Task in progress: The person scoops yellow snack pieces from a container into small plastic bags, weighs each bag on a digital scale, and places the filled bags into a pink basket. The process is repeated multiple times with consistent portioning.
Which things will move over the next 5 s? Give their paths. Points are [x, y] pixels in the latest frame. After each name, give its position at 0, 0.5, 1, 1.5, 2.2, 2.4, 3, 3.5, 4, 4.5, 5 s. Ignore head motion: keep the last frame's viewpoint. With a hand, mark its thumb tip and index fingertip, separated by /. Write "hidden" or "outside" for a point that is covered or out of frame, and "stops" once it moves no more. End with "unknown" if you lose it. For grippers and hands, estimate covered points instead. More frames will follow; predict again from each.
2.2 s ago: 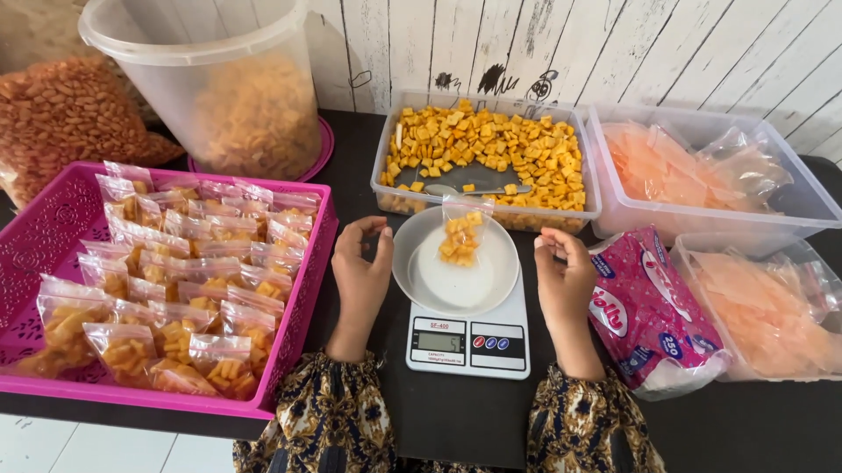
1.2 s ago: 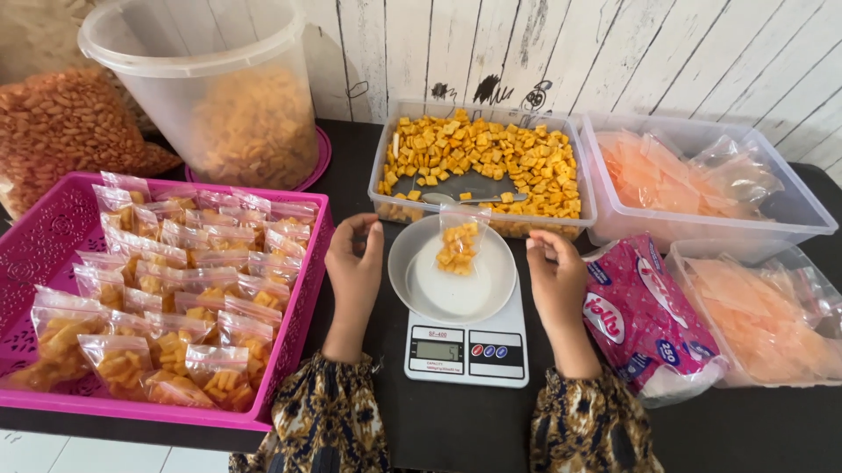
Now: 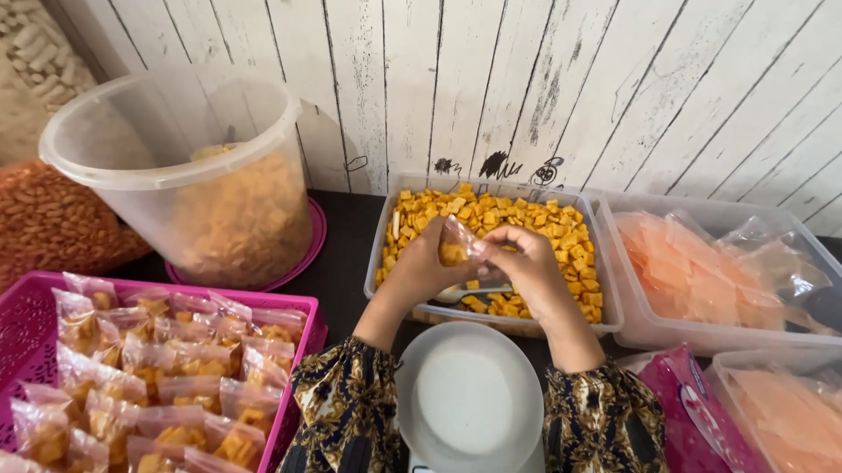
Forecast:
small clear zip bag of yellow snacks: [457, 247] [424, 247] [410, 238] [406, 238] [406, 235] [416, 238] [408, 232] [403, 234] [419, 240] [426, 253] [459, 269]
metal spoon: [476, 290] [483, 293] [471, 281] [476, 252] [505, 235] [510, 212] [473, 254] [489, 242] [501, 213] [486, 276] [476, 281]
left hand: [493, 277]/[457, 226] [448, 241]/[433, 227] [425, 226]/[415, 221] [427, 227]/[399, 208] [431, 236]/[399, 211] [442, 248]/[412, 216] [430, 232]/[402, 210] [427, 233]/[394, 210] [443, 250]/[415, 218] [444, 251]/[424, 218] [465, 260]/[458, 238]
right hand: [481, 245]/[485, 243] [529, 283]/[517, 278] [510, 272]/[512, 277] [513, 236]/[510, 236] [566, 217]/[553, 223] [568, 206]/[558, 205] [512, 235]/[505, 239] [542, 225]/[530, 231] [553, 209]/[542, 208] [528, 251]/[537, 250] [489, 250]/[489, 244]

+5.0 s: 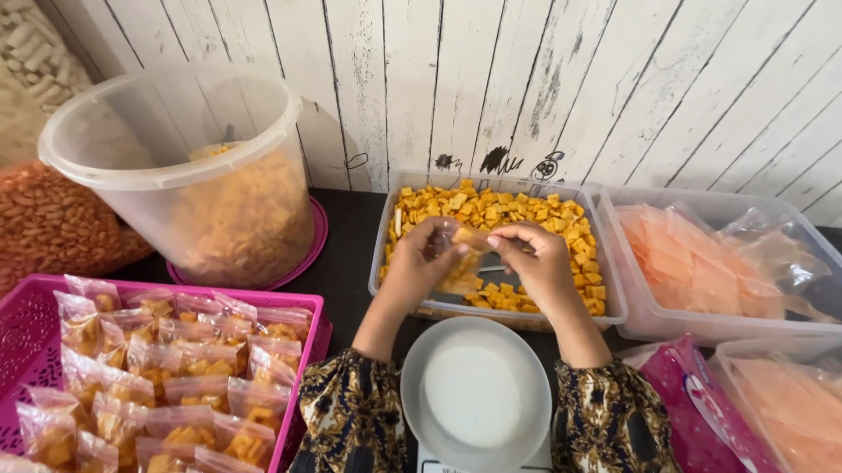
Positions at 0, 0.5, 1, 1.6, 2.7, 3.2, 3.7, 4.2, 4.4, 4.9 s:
small clear zip bag of yellow snacks: [463, 261] [477, 294] [483, 351] [496, 396] [470, 348] [472, 365] [472, 365] [472, 365] [472, 365] [473, 343]
left hand: [469, 253]/[461, 231] [484, 266]/[481, 257] [495, 319]/[493, 302] [501, 370]/[501, 353] [446, 315]/[439, 305] [378, 365]/[378, 360] [374, 364]/[376, 360] [378, 361]/[379, 354] [420, 329]/[416, 316] [463, 313]/[467, 292]
right hand: [493, 243]/[492, 237] [485, 270]/[487, 257] [499, 304]/[503, 303] [513, 350]/[519, 357] [500, 309]/[494, 297] [570, 354]/[573, 344] [576, 356]/[573, 348] [575, 359]/[571, 347] [556, 337]/[554, 324] [504, 322]/[506, 314]

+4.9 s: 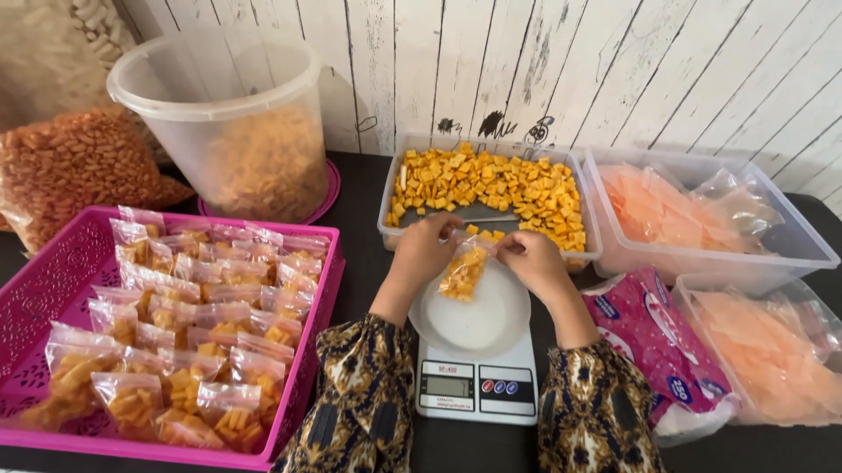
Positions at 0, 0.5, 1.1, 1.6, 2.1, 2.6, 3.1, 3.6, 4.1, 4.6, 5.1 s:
small clear zip bag of yellow snacks: [466, 267] [473, 223] [471, 206] [468, 204] [464, 209] [467, 211] [474, 210] [477, 208] [484, 214] [433, 230] [265, 266]
left hand: [458, 243]/[461, 226] [476, 216]/[470, 193] [470, 187]/[470, 177] [470, 188]/[470, 173] [467, 189]/[464, 180] [472, 195]/[468, 181] [471, 194]/[464, 183] [466, 191]/[462, 177] [470, 186]/[470, 178] [417, 192]/[420, 185] [238, 220]/[239, 209]
right hand: [493, 252]/[495, 248] [496, 197]/[494, 199] [482, 212]/[479, 191] [482, 194]/[480, 196] [475, 191]/[474, 191] [475, 192]/[476, 195] [489, 189]/[487, 195] [498, 185]/[495, 188] [507, 185]/[505, 185] [462, 194]/[461, 190] [298, 229]/[302, 220]

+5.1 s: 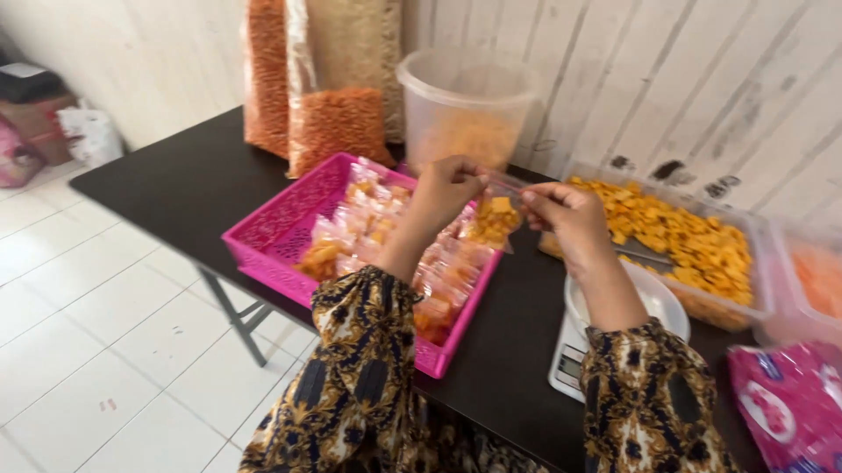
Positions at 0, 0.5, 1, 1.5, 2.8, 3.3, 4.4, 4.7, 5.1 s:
small clear zip bag of yellow snacks: [496, 214] [353, 172] [346, 191] [349, 186] hidden hidden hidden hidden hidden
left hand: [484, 178]/[484, 171] [343, 147]/[342, 141] [336, 178]/[336, 180] [332, 174]/[332, 172] [613, 247]/[615, 237] [826, 353]/[831, 346] outside outside outside
right hand: [525, 195]/[525, 192] [377, 162]/[375, 157] [353, 185]/[353, 189] [359, 181]/[359, 181] [664, 288]/[661, 279] outside outside outside outside

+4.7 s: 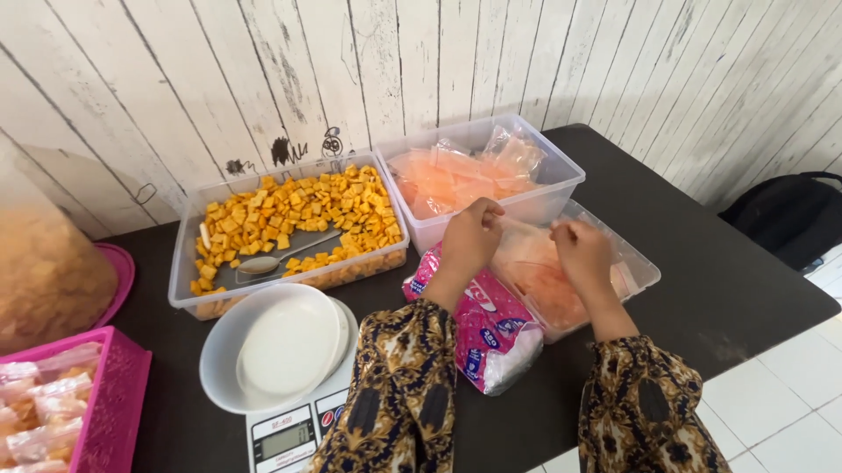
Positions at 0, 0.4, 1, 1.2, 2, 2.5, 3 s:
small empty clear zip bag: [525, 244] [499, 257] [323, 292] [288, 280] [254, 235] [242, 241] [243, 244]
left hand: [494, 227]/[501, 216] [481, 237]/[492, 222] [308, 296]/[308, 261] [275, 277]/[272, 251] [219, 229]/[208, 210] [259, 262]/[242, 208] [252, 248]/[233, 215]
right hand: [554, 226]/[554, 227] [521, 231]/[519, 230] [360, 275]/[359, 264] [316, 269]/[319, 260] [277, 223]/[283, 230] [246, 231]/[254, 238] [257, 233]/[264, 232]

